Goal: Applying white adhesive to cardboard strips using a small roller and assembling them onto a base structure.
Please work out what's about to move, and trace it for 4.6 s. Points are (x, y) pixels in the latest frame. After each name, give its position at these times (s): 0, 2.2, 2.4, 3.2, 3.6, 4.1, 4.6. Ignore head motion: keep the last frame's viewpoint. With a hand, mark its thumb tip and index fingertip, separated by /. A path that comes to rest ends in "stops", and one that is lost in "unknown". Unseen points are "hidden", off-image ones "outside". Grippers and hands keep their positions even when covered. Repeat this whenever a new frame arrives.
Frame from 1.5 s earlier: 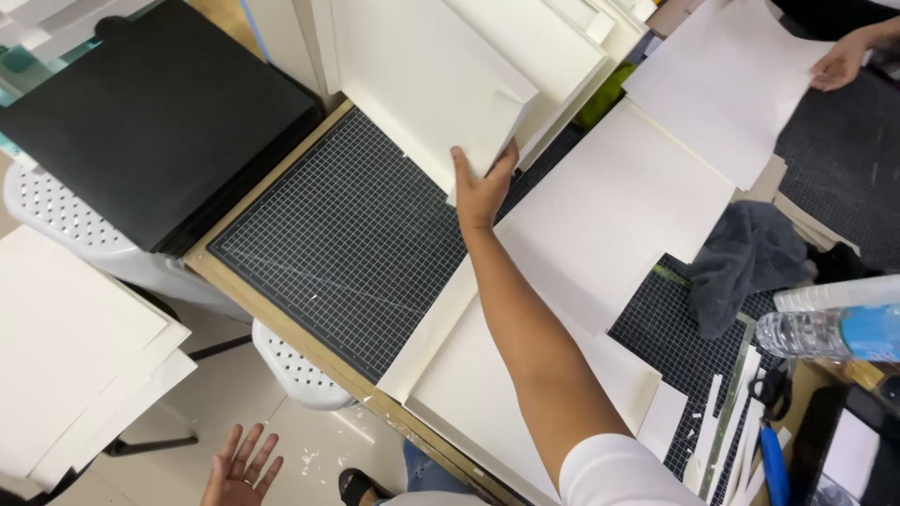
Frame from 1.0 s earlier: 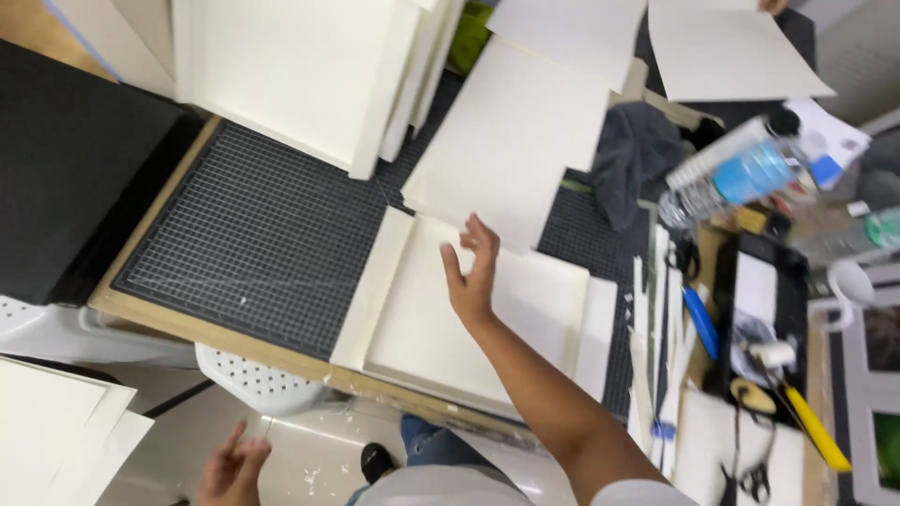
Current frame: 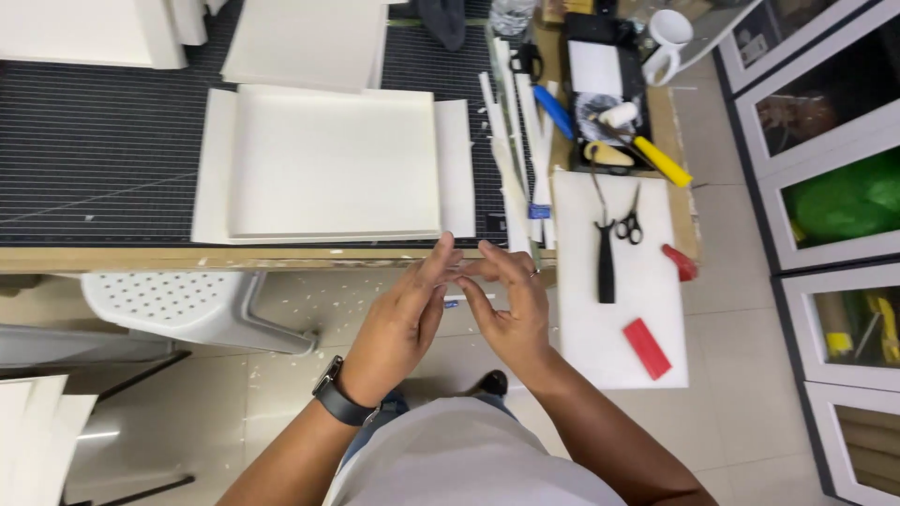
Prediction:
thin dark paintbrush: (607, 129) (607, 129) (607, 129) (607, 129) (607, 129) (607, 129) (631, 101)
left hand: (441, 293)/(450, 230) (453, 392)/(442, 409) (478, 307)/(486, 311) (521, 319)/(521, 317) (540, 244)/(543, 213) (566, 198)/(571, 163) (525, 236)/(534, 230)
right hand: (460, 280)/(480, 243) (643, 477)/(629, 465) (717, 424)/(687, 428) (747, 322)/(748, 304) (659, 169)/(646, 152) (662, 166)/(651, 153) (644, 94)/(646, 93)

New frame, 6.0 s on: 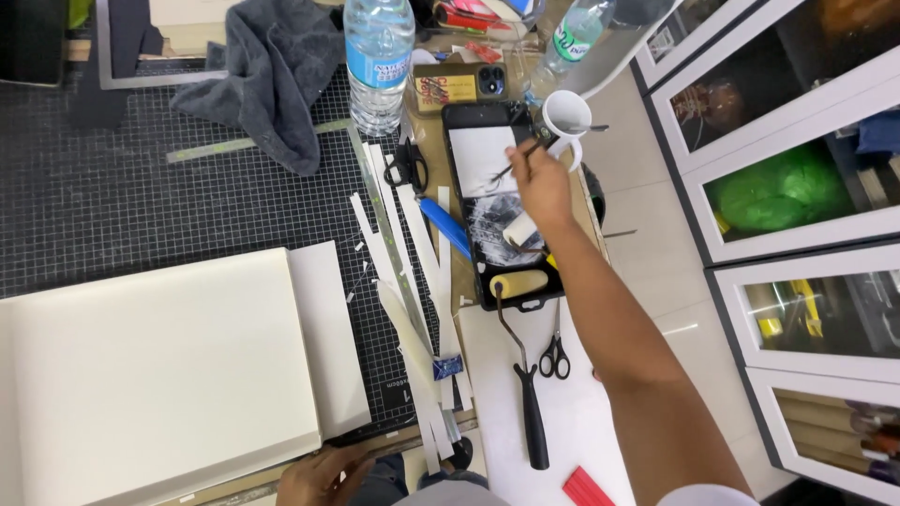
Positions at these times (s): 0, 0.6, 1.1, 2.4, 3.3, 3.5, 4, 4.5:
thin dark paintbrush: (516, 162) (511, 162) (510, 161) (522, 145) (526, 119) (494, 139) (493, 130) (535, 129)
left hand: (369, 464)/(364, 450) (377, 450)/(370, 448) (380, 443)/(374, 443) stops
right hand: (512, 152)/(518, 165) (505, 149)/(510, 165) (502, 151)/(503, 168) (517, 133)/(520, 147) (521, 109)/(527, 119) (494, 119)/(496, 137) (490, 118)/(489, 136) (531, 117)/(532, 126)

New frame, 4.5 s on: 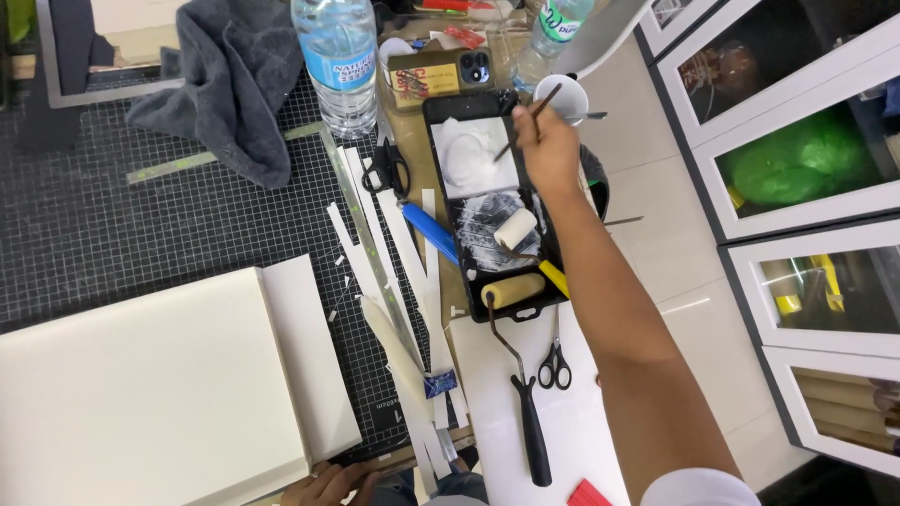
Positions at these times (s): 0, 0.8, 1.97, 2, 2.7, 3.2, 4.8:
thin dark paintbrush: (527, 122) (519, 111) (476, 120) (475, 123) (512, 128) (533, 149) (535, 118)
right hand: (521, 111)/(523, 120) (515, 100)/(511, 123) (480, 110)/(479, 132) (473, 115)/(473, 143) (504, 118)/(505, 135) (524, 137)/(526, 152) (529, 104)/(526, 118)

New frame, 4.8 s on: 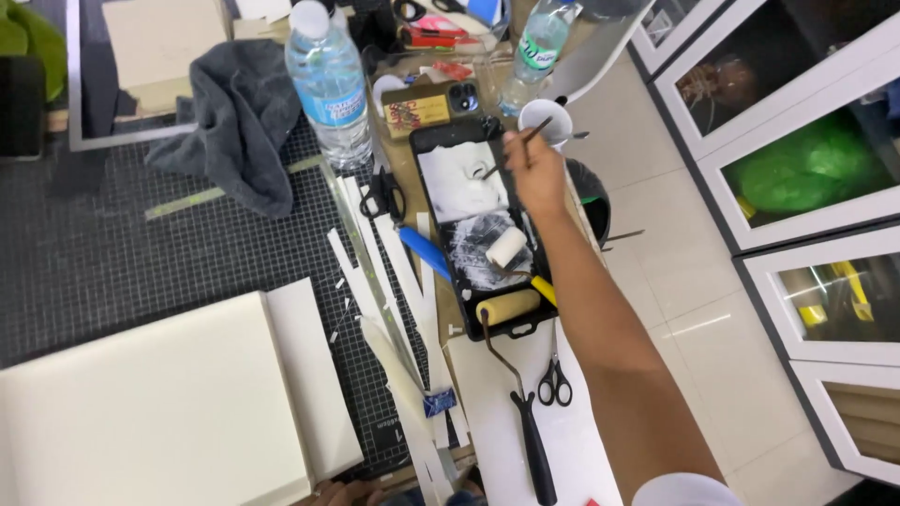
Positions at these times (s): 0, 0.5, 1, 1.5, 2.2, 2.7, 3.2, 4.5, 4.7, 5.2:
thin dark paintbrush: (517, 148) (486, 155) (489, 156) (495, 172) (486, 247) (508, 263) (505, 264) (576, 256) (566, 258) (577, 260)
right hand: (510, 135)/(509, 148) (477, 143)/(476, 160) (483, 146)/(483, 157) (490, 160)/(490, 169) (479, 248)/(476, 242) (491, 258)/(491, 261) (530, 284)/(499, 267) (556, 252)/(549, 245) (551, 251)/(547, 243) (559, 248)/(556, 261)

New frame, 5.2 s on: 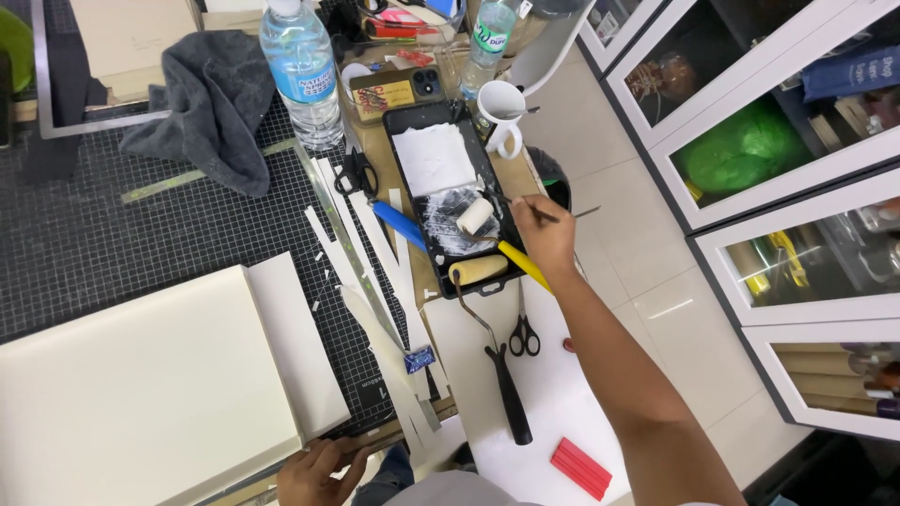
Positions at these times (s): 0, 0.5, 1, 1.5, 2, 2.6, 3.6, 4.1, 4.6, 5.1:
white cardboard tray with paper flaps: (143, 396) (143, 396) (143, 396) (143, 396) (143, 396) (143, 396) (144, 398) outside outside outside
thin dark paintbrush: (534, 209) (523, 231) (529, 235) (539, 251) (554, 254) (478, 246) (430, 253) stops
left hand: (368, 450)/(356, 447) (366, 446)/(357, 443) (367, 447)/(359, 442) (366, 448)/(357, 448) (398, 484)/(390, 485) outside (290, 473)/(284, 465) outside outside outside
right hand: (519, 202)/(517, 215) (518, 237)/(511, 223) (523, 241)/(512, 227) (536, 263)/(529, 242) (549, 261)/(550, 254) (477, 256)/(496, 254) (391, 428)/(382, 419) outside outside outside

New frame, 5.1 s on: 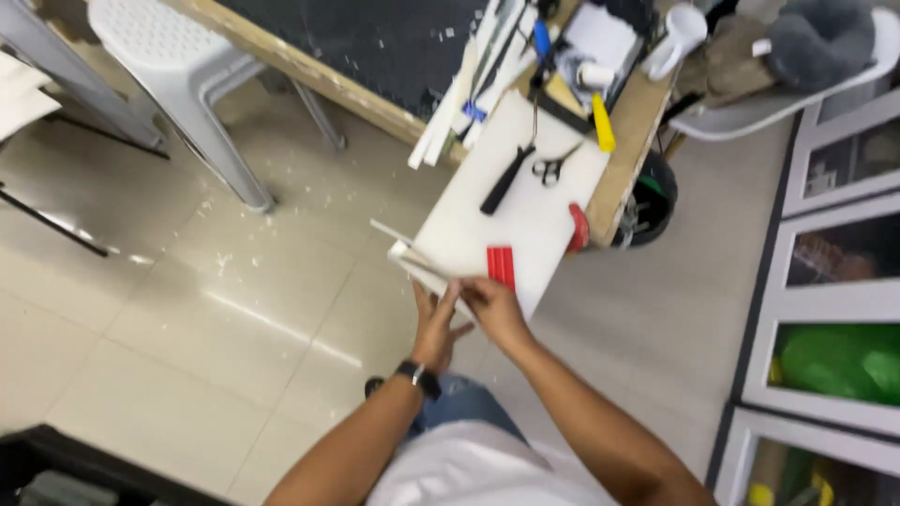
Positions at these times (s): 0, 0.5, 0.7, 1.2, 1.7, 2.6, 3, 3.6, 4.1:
white cardboard tray with paper flaps: (436, 281) (472, 298) (479, 291) (483, 294) (493, 288) (485, 286) (497, 288) (493, 293) (491, 300)
small roller with yellow handle: (599, 107) (599, 107) (599, 107) (599, 107) (614, 84) (605, 62) (608, 62) (629, 71) (608, 70)
red plastic squeegee: (501, 266) (500, 275) (505, 274) (527, 224) stops
left hand: (460, 266)/(414, 272) (481, 261)/(428, 268) (492, 247)/(434, 261) (500, 281)/(444, 278) (507, 282)/(476, 272) (495, 287)/(485, 291) (504, 289)/(496, 292) (498, 297)/(493, 301) (488, 304)/(485, 325)
right hand: (459, 294)/(455, 282) (499, 289)/(494, 272) (507, 282)/(498, 264) (586, 153)/(583, 156) (634, 90)/(626, 78) (622, 65)/(615, 59) (627, 64)/(620, 58) (649, 77)/(639, 65) (625, 78)/(617, 65)

